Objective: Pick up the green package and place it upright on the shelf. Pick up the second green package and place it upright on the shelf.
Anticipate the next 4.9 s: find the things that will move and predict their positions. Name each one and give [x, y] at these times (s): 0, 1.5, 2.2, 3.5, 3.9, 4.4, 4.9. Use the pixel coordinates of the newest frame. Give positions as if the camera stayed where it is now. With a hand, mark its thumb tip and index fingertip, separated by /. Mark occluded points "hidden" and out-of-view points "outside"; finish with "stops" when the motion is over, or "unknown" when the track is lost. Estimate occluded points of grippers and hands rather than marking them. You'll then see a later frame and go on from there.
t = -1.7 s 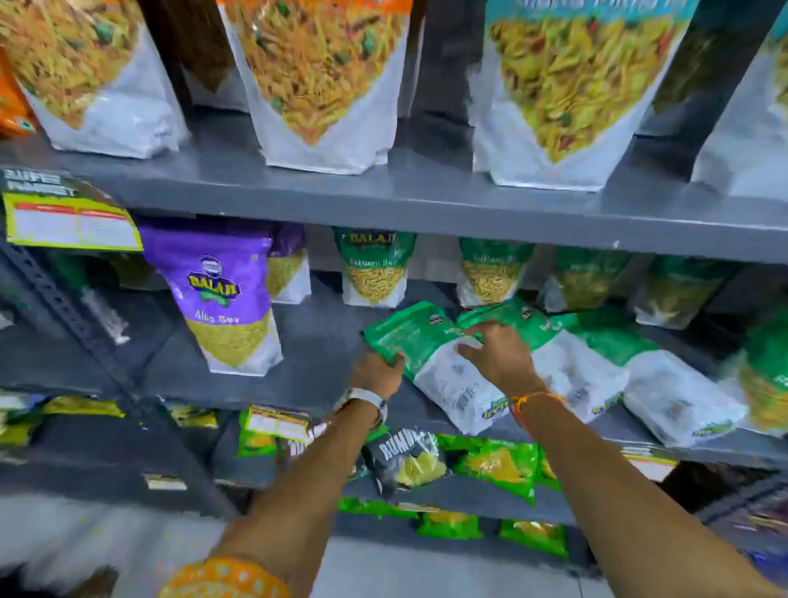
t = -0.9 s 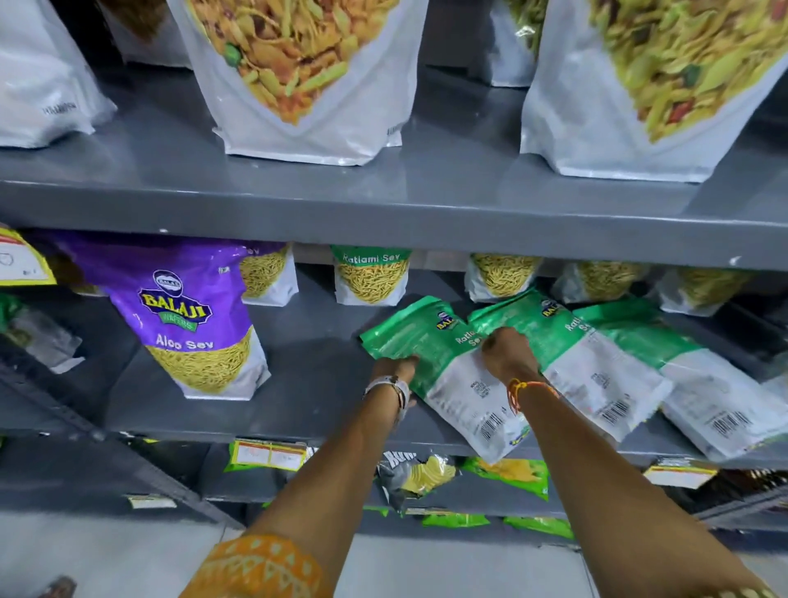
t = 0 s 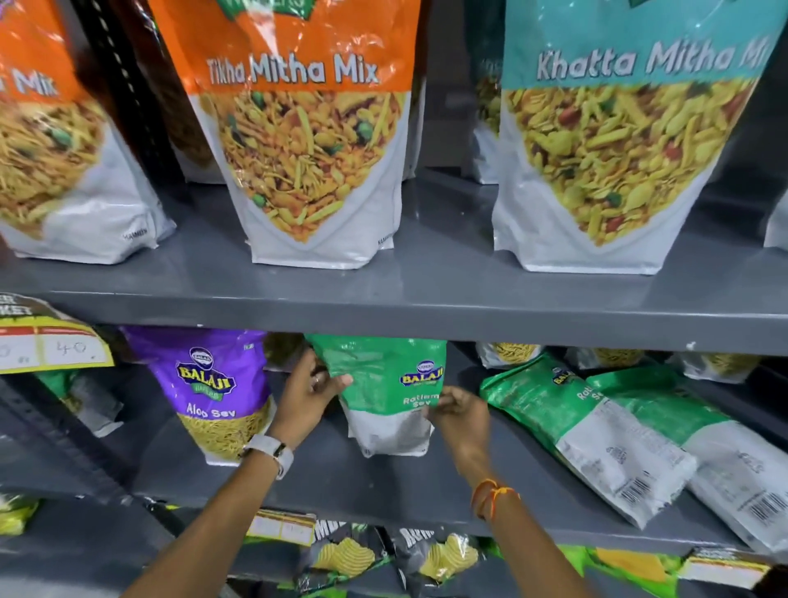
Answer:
green Ratlami Sev pouch: [591, 435] [591, 435] [591, 435] [582, 427] [577, 432] [553, 404] [542, 392]
left hand: [345, 380]/[339, 354] [340, 362]/[353, 363] [333, 388]/[339, 389] [421, 466]/[428, 471] [564, 412]/[550, 441] [527, 398]/[526, 395] [518, 392]/[513, 378]
right hand: [425, 418]/[425, 400] [388, 465]/[408, 425] [391, 451]/[411, 405] [527, 404]/[545, 382] [603, 392]/[614, 412] [582, 384]/[601, 386] [574, 406]/[590, 399]

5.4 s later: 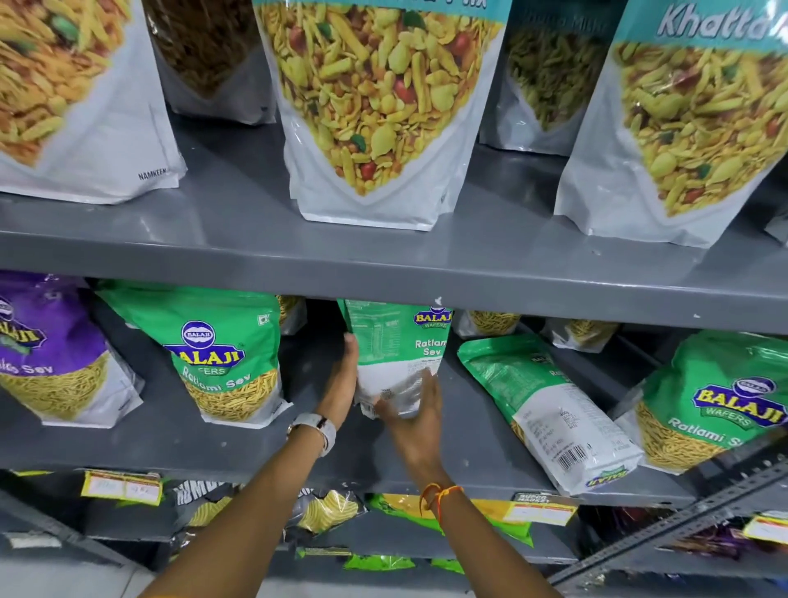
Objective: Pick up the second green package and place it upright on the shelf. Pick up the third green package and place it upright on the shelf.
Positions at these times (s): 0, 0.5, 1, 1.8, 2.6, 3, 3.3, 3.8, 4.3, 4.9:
green Ratlami Sev pouch: [549, 413] [549, 413] [549, 413] [549, 413] [541, 409] [541, 409] [532, 410] [529, 372] [531, 371] [546, 377]
left hand: [354, 332]/[381, 333] [350, 364]/[369, 374] [373, 340]/[376, 344] [392, 403]/[373, 357] [382, 422]/[364, 413] [545, 386]/[516, 400] [558, 397]/[528, 400] [549, 379]/[516, 360] [504, 343]/[482, 347] [509, 364]/[520, 374]
right hand: [374, 399]/[424, 366] [387, 408]/[415, 352] [427, 394]/[429, 381] [426, 385]/[428, 370] [522, 373]/[534, 368] [577, 373]/[577, 386] [565, 379]/[556, 384] [572, 350]/[563, 350] [562, 391]/[579, 374] [523, 410]/[567, 372]

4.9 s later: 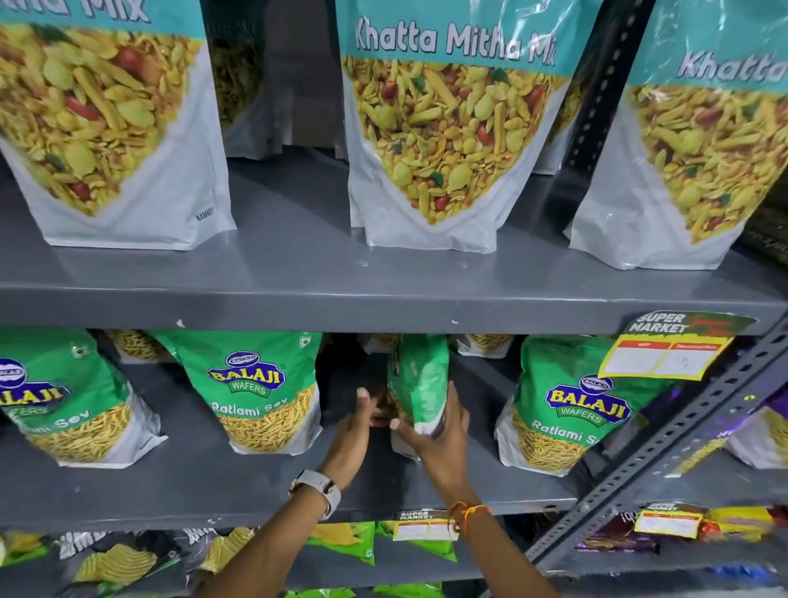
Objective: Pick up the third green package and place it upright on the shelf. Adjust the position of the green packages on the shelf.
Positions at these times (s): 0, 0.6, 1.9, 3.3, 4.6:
left hand: [367, 379]/[393, 388] [392, 377]/[385, 365] [390, 426]/[384, 401] [256, 438]/[218, 393] [213, 464]/[189, 423]
right hand: [392, 425]/[443, 381] [438, 418]/[440, 405] [426, 440]/[434, 409] [272, 435]/[317, 374] [267, 476]/[292, 464]

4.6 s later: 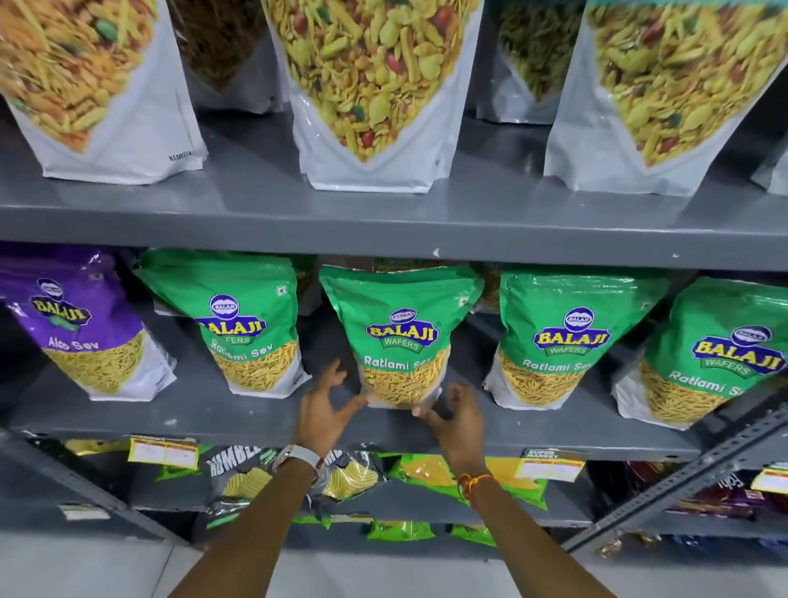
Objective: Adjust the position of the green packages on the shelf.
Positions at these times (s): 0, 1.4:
green Ratlami Sev pouch: [234, 325] [252, 336]
left hand: [372, 398]/[340, 365] [245, 375]/[232, 352]
right hand: [416, 411]/[438, 402] [266, 385]/[287, 369]

